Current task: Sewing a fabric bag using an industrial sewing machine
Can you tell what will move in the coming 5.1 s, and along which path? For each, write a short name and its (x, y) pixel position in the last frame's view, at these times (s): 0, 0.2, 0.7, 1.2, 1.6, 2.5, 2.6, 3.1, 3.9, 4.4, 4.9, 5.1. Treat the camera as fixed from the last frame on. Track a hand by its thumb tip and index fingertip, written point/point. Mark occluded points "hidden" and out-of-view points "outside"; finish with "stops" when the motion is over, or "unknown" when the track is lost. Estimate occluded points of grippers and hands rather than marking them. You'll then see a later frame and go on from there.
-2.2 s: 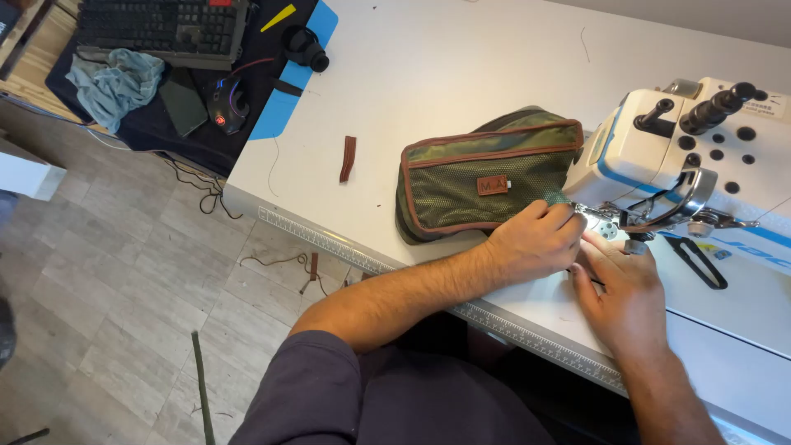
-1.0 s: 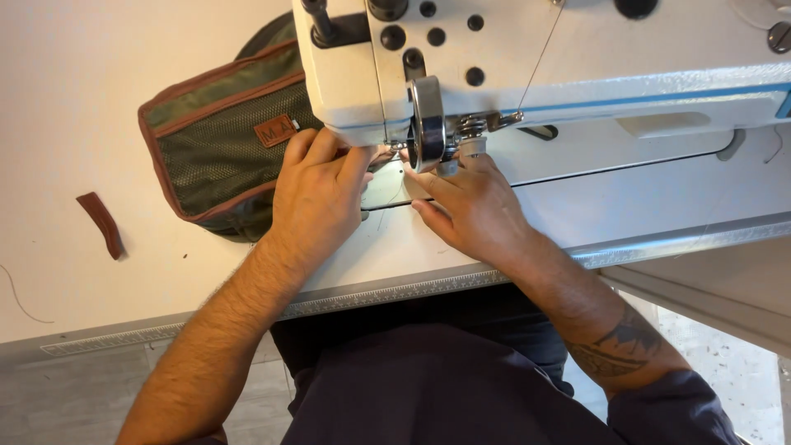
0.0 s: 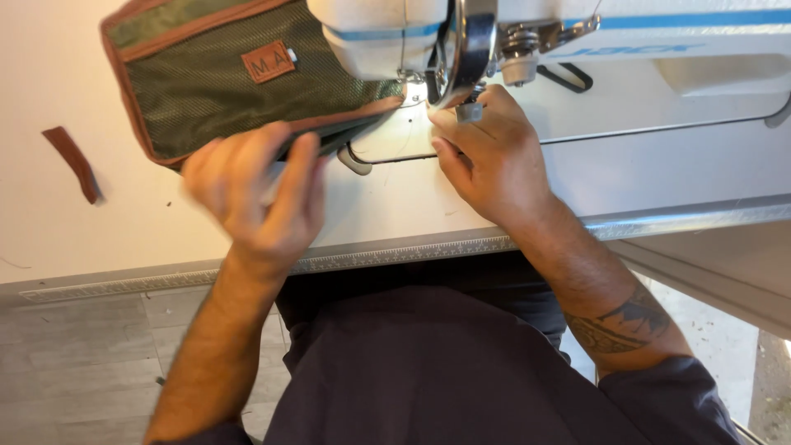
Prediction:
green fabric pouch with brown trim: (235, 77) (235, 77) (259, 53) (219, 36) (230, 43) (224, 57) (225, 54) (231, 71) (227, 76) (249, 82) (300, 135) (307, 147)
left hand: (321, 162)/(311, 139) (149, 203)/(36, 194) (208, 178)/(147, 134) (223, 171)/(155, 109) (216, 164)/(170, 116) (177, 143)/(132, 113) (177, 136)/(129, 105) (163, 150)/(138, 126) (153, 155)/(134, 136) (89, 82)/(113, 50) (61, 162)/(60, 43) (110, 180)/(22, 44)
right hand: (439, 134)/(432, 115) (433, 136)/(425, 119) (332, 184)/(319, 159) (153, 149)/(133, 103) (168, 118)/(175, 113) (171, 156)/(182, 156) (173, 155)/(184, 156) (161, 158)/(178, 155) (165, 171)/(177, 165) (200, 227)/(215, 200) (307, 256)/(309, 248) (318, 253)/(317, 260)

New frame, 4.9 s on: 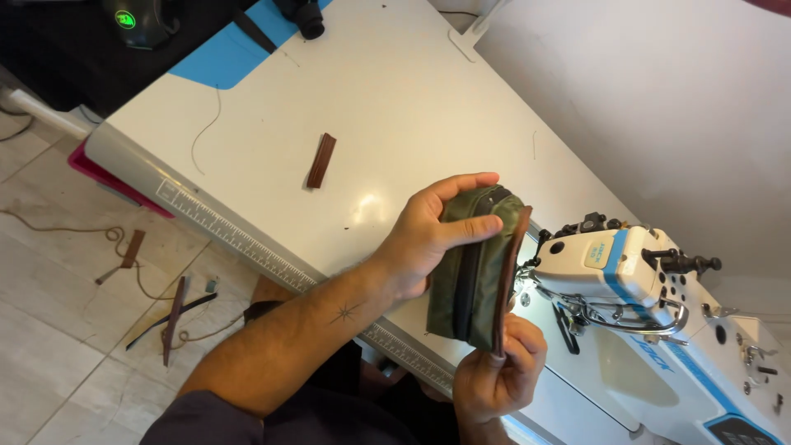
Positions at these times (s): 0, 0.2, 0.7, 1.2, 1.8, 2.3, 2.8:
left hand: (497, 225)/(501, 180) (501, 246)/(508, 178) (484, 250)/(506, 195) (485, 241)/(502, 218) (482, 247)/(485, 200) (475, 227)/(484, 201) (457, 204)/(491, 196)
right hand: (499, 343)/(499, 339) (488, 345)/(487, 348) (488, 341)/(484, 347) (483, 340)/(478, 341) (483, 343)/(476, 339) (496, 356)/(496, 333) (503, 268)/(522, 240)

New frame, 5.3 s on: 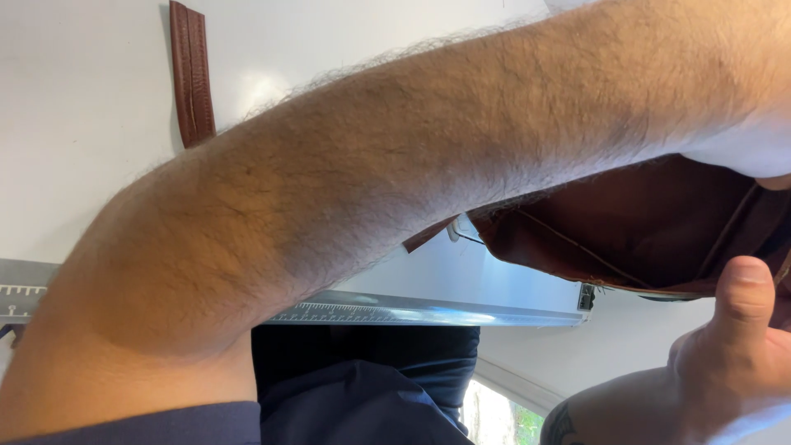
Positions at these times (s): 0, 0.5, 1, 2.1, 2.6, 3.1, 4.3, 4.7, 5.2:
green fabric pouch with brown trim: hidden hidden outside (462, 36) (414, 8) outside (396, 51) (390, 48) (416, 49)
right hand: (756, 261)/outside (767, 306)/(773, 229) (548, 239)/(546, 226) (510, 215)/(511, 201) (474, 199)/(490, 201) (479, 200)/(500, 218) (470, 208)/(484, 172) (465, 209)/(485, 170) (492, 202)/(490, 198)

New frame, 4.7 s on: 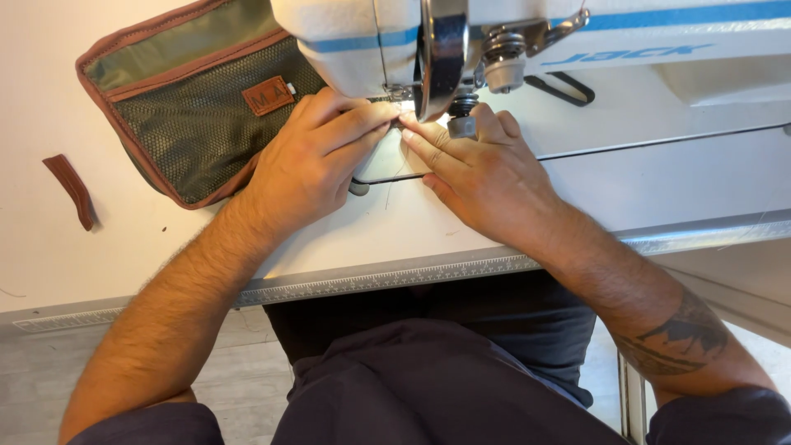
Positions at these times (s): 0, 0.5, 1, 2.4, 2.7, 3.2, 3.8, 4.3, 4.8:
green fabric pouch with brown trim: (204, 105) (210, 95) (192, 80) (199, 85) (224, 148) (196, 138) (189, 127) stops
left hand: (365, 132)/(385, 124) (381, 137)/(399, 117) (364, 137)/(350, 110) (380, 126)/(372, 123) (373, 146)/(384, 163) (353, 133)/(369, 131) (372, 142)/(380, 122) (369, 140)/(383, 115) (364, 132)/(376, 114)
right hand: (428, 176)/(406, 130) (445, 160)/(444, 154) (446, 150)/(451, 156) (445, 144)/(461, 161) (435, 154)/(457, 164) (429, 161)/(425, 142) (433, 163)/(411, 134) (431, 156)/(405, 129) (447, 141)/(455, 163)

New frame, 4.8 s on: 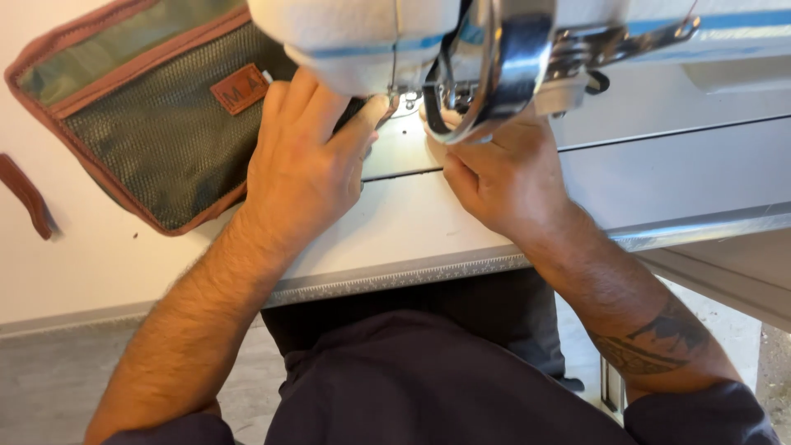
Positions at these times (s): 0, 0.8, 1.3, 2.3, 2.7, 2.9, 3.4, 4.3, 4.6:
green fabric pouch with brown trim: (154, 117) (171, 103) (199, 127) (168, 107) (169, 94) (175, 104) (261, 182) (194, 167) (174, 160)
left hand: (354, 122)/(368, 103) (350, 94)/(330, 123) (352, 123)/(350, 159) (369, 132)/(374, 129) (376, 118)/(365, 139) (382, 117)/(376, 129) (396, 109)/(382, 129) (368, 126)/(376, 116) (372, 124)/(355, 133)
right hand: (447, 132)/(456, 156) (383, 208)/(383, 146) (393, 199)/(378, 118) (473, 156)/(487, 167) (536, 70)/(543, 103) (526, 90)/(519, 99) (463, 105)/(463, 120) (452, 134)/(420, 123) (449, 127)/(473, 139)

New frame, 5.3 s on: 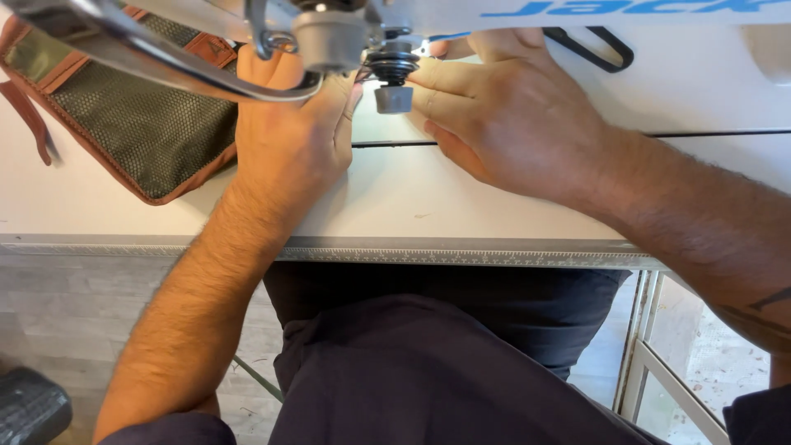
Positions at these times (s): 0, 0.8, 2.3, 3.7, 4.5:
green fabric pouch with brown trim: (136, 117) (160, 151) (150, 127) (165, 135) (146, 133)
left hand: (352, 77)/(345, 73) (349, 74)/(343, 87) (318, 90)/(334, 64) (337, 68)/(339, 82) (340, 63)/(337, 66)
right hand: (428, 99)/(443, 113) (429, 114)/(444, 113) (430, 113)/(420, 109) (439, 146)/(382, 92) (431, 127)/(387, 93)

